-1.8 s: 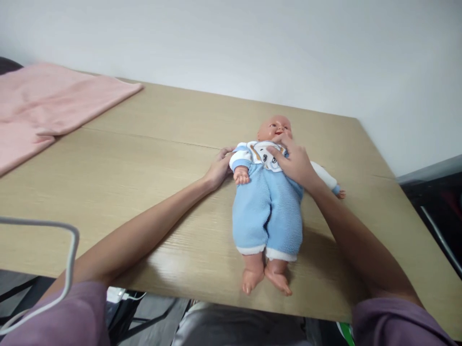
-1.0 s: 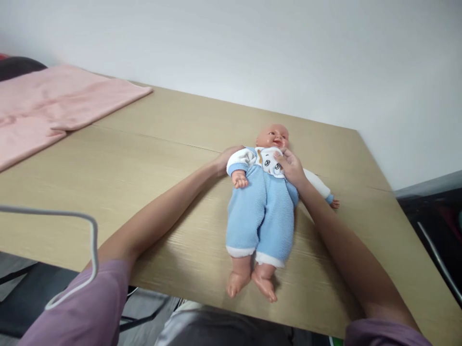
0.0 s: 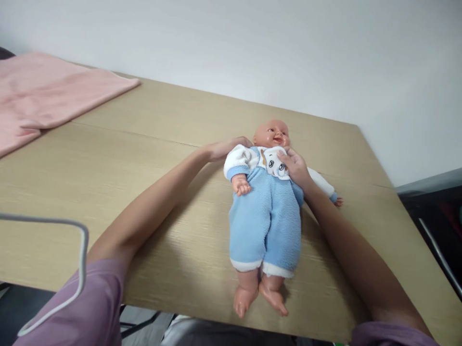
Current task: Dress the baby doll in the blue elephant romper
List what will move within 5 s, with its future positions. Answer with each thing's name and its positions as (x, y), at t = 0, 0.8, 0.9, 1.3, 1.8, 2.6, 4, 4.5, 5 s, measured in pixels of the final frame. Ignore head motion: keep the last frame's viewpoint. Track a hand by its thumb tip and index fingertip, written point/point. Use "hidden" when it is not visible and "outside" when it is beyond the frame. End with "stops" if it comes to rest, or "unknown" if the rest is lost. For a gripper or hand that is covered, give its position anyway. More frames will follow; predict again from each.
blue elephant romper: (267, 211) (266, 211) (266, 211) (266, 209) (260, 206) (260, 211) stops
left hand: (254, 148)/(253, 152) (237, 167)/(241, 152) (237, 168)/(242, 157) (228, 162)/(237, 142) (301, 165)/(300, 161) (309, 171)/(308, 167) (292, 152)/(295, 154) (284, 154)/(294, 151) (284, 155)/(291, 158)
right hand: (276, 153)/(277, 155) (286, 157)/(287, 159) (291, 157)/(291, 157) (315, 190)/(319, 176) (321, 198)/(341, 179) (298, 184)/(301, 168) unknown

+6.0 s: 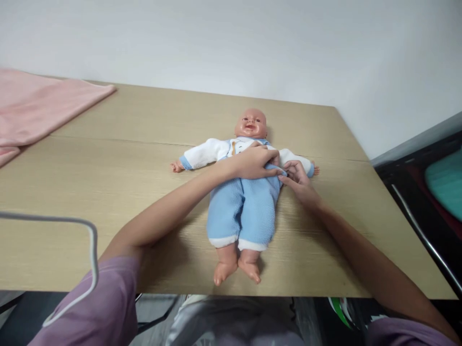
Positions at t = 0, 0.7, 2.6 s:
baby doll in white clothes: (245, 178) (245, 175) (209, 155)
blue elephant romper: (243, 199) (243, 195) (205, 178)
left hand: (278, 170)/(275, 167) (280, 171)/(287, 149) unknown
right hand: (277, 176)/(284, 170) (297, 173)/(306, 159) (226, 156)/(228, 157)

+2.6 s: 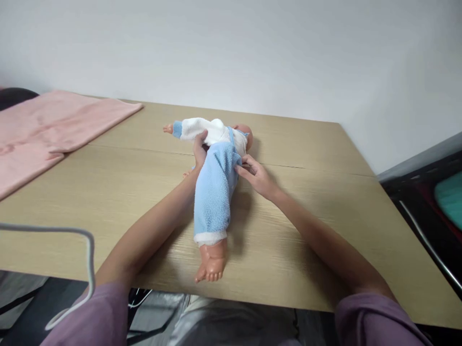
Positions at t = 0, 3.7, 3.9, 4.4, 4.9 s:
baby doll in white clothes: (220, 165) (212, 166) (212, 166) (223, 165) (237, 165)
blue elephant romper: (216, 185) (201, 184) (200, 184) (214, 186) (229, 189)
right hand: (235, 167)/(237, 167) (237, 187)/(237, 187) (237, 185)/(238, 182) (257, 186)/(257, 184) (267, 194)/(267, 194)

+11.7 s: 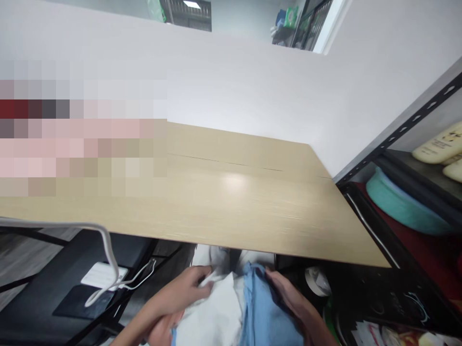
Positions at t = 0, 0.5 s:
left hand: (211, 288)/(205, 291) (217, 280)/(213, 283)

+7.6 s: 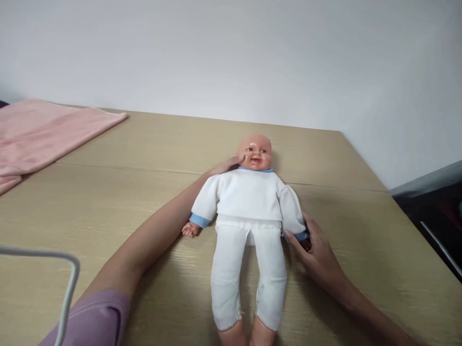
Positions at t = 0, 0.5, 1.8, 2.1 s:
left hand: (244, 153)/(254, 162) (246, 162)/(251, 153) stops

